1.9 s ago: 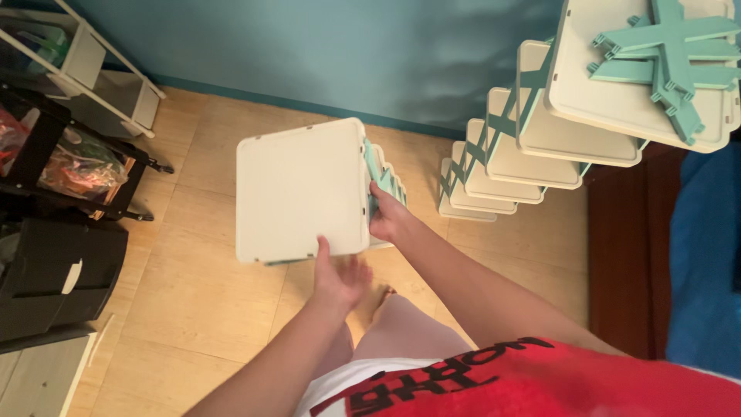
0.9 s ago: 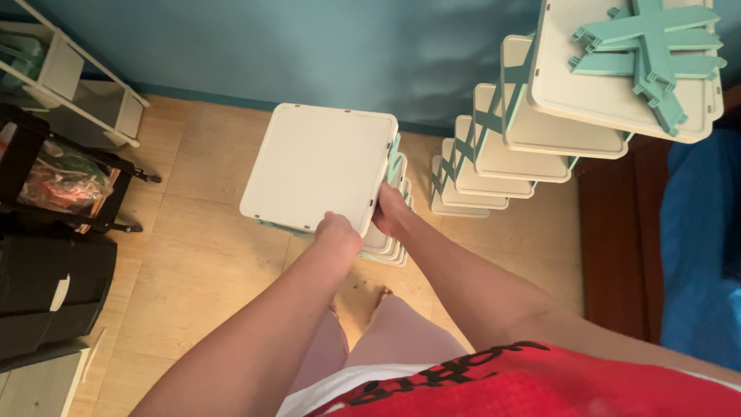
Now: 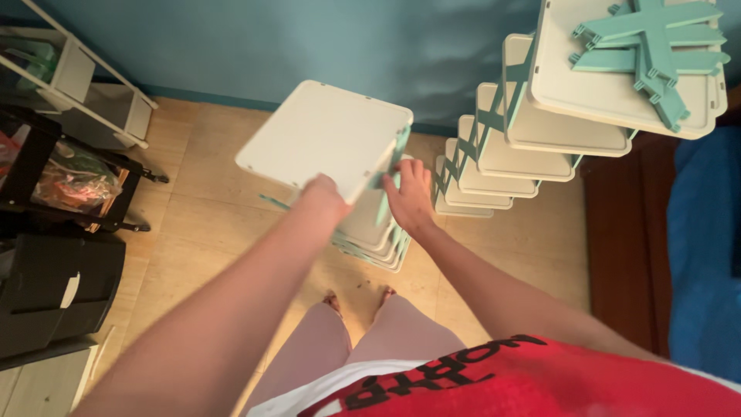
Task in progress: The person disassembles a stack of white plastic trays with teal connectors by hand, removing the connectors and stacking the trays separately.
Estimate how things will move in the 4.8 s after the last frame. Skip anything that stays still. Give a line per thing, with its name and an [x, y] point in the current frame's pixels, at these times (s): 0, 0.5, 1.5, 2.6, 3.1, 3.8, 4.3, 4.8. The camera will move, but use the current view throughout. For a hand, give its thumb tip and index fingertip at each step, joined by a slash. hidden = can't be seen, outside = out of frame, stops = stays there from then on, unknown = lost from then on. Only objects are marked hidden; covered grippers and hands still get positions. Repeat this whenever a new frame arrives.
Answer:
white square plastic tray: [325, 139] [284, 121] [292, 89] [303, 84] [283, 109] [298, 113] [306, 126] [318, 156]
white and teal tiered tray rack: [373, 229] [348, 215] [319, 189] [334, 191] [331, 199] [344, 209] [347, 211] [354, 234]
teal X-shaped connector: [391, 174] [343, 154] [315, 115] [352, 151] [393, 120] [412, 125] [643, 27] [641, 23]
left hand: [322, 167]/[327, 172] [273, 140]/[281, 143] [284, 113]/[279, 120] [278, 109]/[276, 114] [270, 143]/[265, 145] [284, 149]/[276, 154] [291, 163]/[284, 168] [293, 194]/[293, 188]
right hand: [383, 180]/[394, 167] [318, 164]/[323, 145] [296, 137]/[304, 117] [331, 174]/[337, 159] [407, 77]/[424, 112] [466, 108]/[446, 116] [689, 65]/[689, 62] [545, 61]/[575, 53]

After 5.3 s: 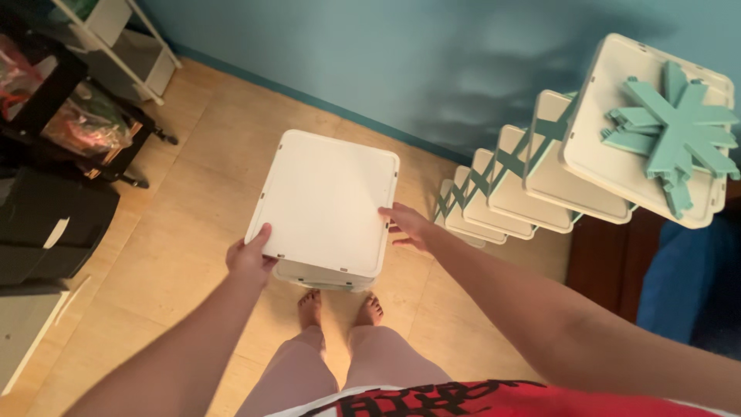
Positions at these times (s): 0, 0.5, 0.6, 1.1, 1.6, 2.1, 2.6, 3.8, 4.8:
white square plastic tray: [326, 203] [332, 207] [329, 195] [328, 164] [330, 158] [372, 144] [415, 114] [414, 120] [494, 273]
white and teal tiered tray rack: [326, 277] [339, 281] [364, 273] [368, 248] [371, 242] [369, 238] [379, 256] [373, 283] [312, 313]
left hand: [266, 226]/[258, 232] [295, 235]/[297, 235] [285, 213]/[290, 213] [308, 208]/[267, 196] [306, 196]/[304, 189] [340, 225]/[343, 196] [410, 187]/[405, 178] [439, 178]/[432, 182] [378, 219]/[384, 242]
right hand: [380, 209]/[379, 210] [385, 211]/[388, 216] [375, 214]/[378, 208] [348, 203]/[360, 180] [355, 194]/[360, 178] [380, 190]/[383, 178] [402, 163]/[409, 162] [446, 180]/[430, 120] [322, 172]/[380, 162]

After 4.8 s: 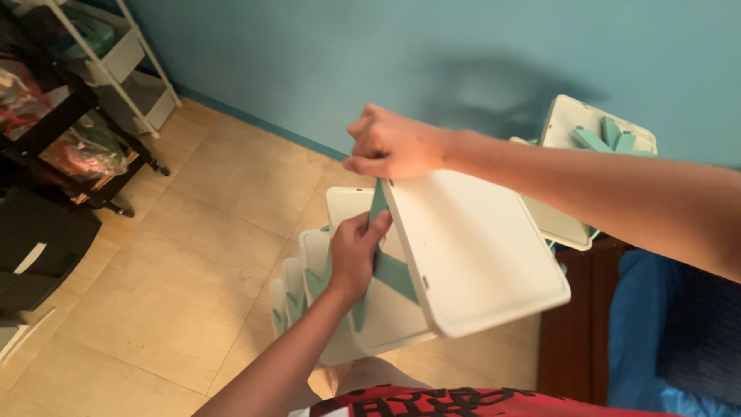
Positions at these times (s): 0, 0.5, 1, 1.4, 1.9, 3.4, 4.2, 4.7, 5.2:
white square plastic tray: [475, 249] [440, 248] [396, 270] [368, 287] [350, 270] [343, 237] [342, 186] [350, 195] [352, 190]
white and teal tiered tray rack: [330, 284] [294, 264] [304, 279] [294, 274] [288, 256] [285, 258] [298, 267] [313, 261] [310, 243]
teal X-shaped connector: hidden hidden hidden [429, 309] [419, 302] [414, 281] hidden hidden hidden
left hand: [387, 211]/[388, 235] [376, 226]/[369, 233] [346, 226]/[342, 218] [319, 264]/[341, 251] [323, 225]/[337, 228] [310, 214]/[320, 216] [286, 187]/[308, 181] [303, 225]/[324, 224] [315, 244]/[334, 241]
right hand: [349, 170]/[392, 165] [355, 170]/[385, 171] [331, 201]/[355, 206] [325, 239]/[337, 241] [313, 217]/[323, 224] [293, 207]/[298, 204] [355, 224]/[357, 219] [371, 232]/[366, 232] [376, 217]/[372, 217]

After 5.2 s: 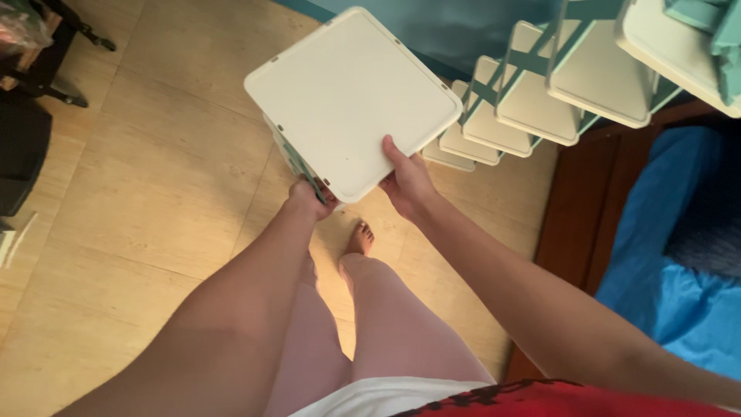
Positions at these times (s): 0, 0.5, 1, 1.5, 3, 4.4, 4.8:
white square plastic tray: [352, 102] [360, 105] [374, 91] [378, 87] outside outside outside
white and teal tiered tray rack: [301, 168] [306, 170] [332, 184] stops
bunch of teal X-shaped connectors: [712, 21] [712, 21] [712, 21] [712, 21] [712, 21] outside outside
left hand: [308, 171]/[331, 166] [324, 164]/[340, 166] [308, 128]/[296, 113] [236, 95]/[268, 101] outside outside outside
right hand: [388, 139]/[380, 137] [393, 135]/[378, 136] [400, 130]/[391, 129] [443, 133]/[428, 130] outside/[734, 67] [677, 23]/[674, 32] outside/[726, 21]

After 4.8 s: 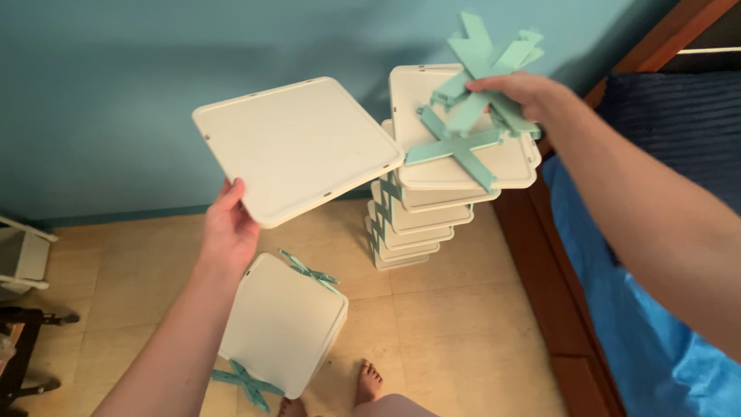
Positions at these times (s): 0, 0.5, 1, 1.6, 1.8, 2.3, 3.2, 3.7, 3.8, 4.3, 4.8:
white square plastic tray: [296, 148] [273, 159] [305, 145] [446, 98] [447, 105] [461, 111] stops
bunch of teal X-shaped connectors: [489, 79] [444, 141] [476, 114] [578, 69] [505, 83] [464, 96] [482, 92] stops
teal X-shaped connector: [309, 271] [309, 271] [309, 271] [309, 271] [309, 271] [309, 271] [308, 258] [305, 249] [301, 247] [303, 251] [310, 238]
left hand: [240, 182]/[239, 166] [220, 199]/[220, 183] [247, 191]/[246, 172] [398, 113]/[397, 104] [397, 125]/[391, 125] [279, 193]/[263, 198] [292, 304]/[293, 282] [295, 297]/[302, 261] [296, 299]/[302, 261] [292, 301]/[306, 263] [292, 302]/[299, 246]
right hand: [466, 91]/[468, 100] [449, 168]/[449, 144] [468, 136]/[476, 118] [601, 55]/[577, 67] [517, 75]/[504, 86] [478, 93]/[494, 86] [315, 265]/[316, 263] [298, 248]/[305, 249] [298, 246]/[304, 249] [311, 249]/[312, 247] [305, 250]/[311, 243]

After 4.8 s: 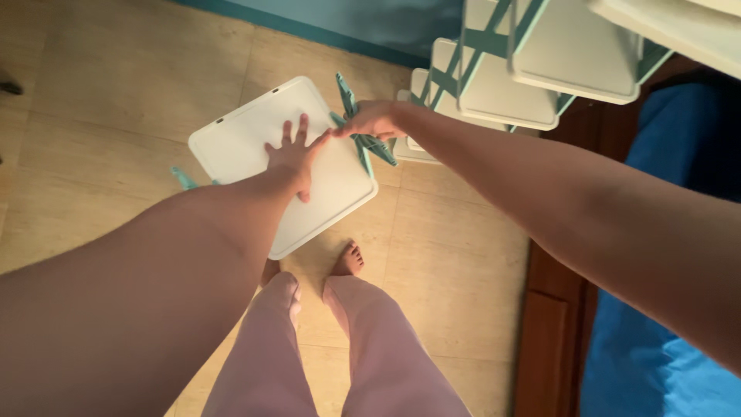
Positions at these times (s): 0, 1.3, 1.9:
teal X-shaped connector: [360, 125] [417, 229] [395, 212]
left hand: [305, 199]/[331, 130] [288, 167]/[351, 191] [306, 156]/[317, 147]
right hand: [341, 139]/[348, 131] [426, 242]/[389, 191] [437, 305]/[360, 231]

